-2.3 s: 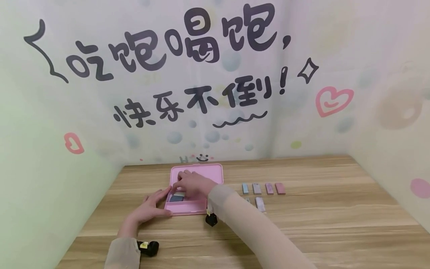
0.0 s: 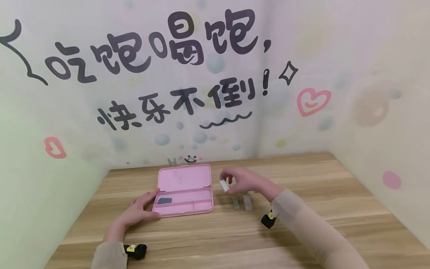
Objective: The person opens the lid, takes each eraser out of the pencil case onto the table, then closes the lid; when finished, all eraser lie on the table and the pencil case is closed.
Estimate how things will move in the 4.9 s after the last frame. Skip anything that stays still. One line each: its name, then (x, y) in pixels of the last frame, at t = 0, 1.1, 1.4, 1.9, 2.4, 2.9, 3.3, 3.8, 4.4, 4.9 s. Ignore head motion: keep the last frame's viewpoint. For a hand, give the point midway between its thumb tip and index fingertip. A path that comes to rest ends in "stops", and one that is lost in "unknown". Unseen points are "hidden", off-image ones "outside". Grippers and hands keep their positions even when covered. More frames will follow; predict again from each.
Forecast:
white eraser: (224, 185) (261, 201) stops
dark blue eraser: (165, 200) (165, 200) (165, 200) (165, 200) (165, 200) (165, 200) (165, 200) (164, 200) (165, 199) (167, 192)
right hand: (222, 187) (260, 201) (259, 201) (258, 201) (228, 189) (180, 189) (168, 195) (165, 199) (166, 198) (168, 191)

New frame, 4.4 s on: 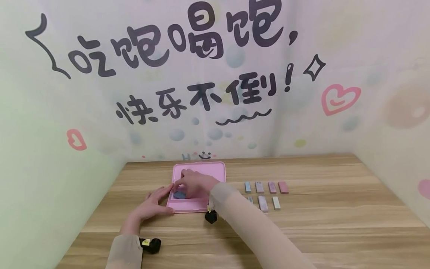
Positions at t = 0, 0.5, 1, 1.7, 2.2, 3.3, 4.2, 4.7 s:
dark blue eraser: (179, 195) (181, 188) (195, 185) (217, 184) (253, 189) (289, 199) (289, 203) (291, 206)
right hand: (180, 195) (183, 188) (195, 185) (217, 185) (252, 190) (289, 201) (287, 204) (259, 199)

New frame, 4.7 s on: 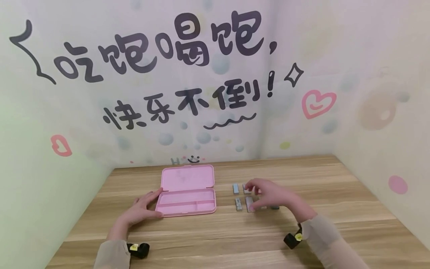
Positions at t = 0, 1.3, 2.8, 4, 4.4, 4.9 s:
right hand: (246, 199) (206, 198) (208, 198) stops

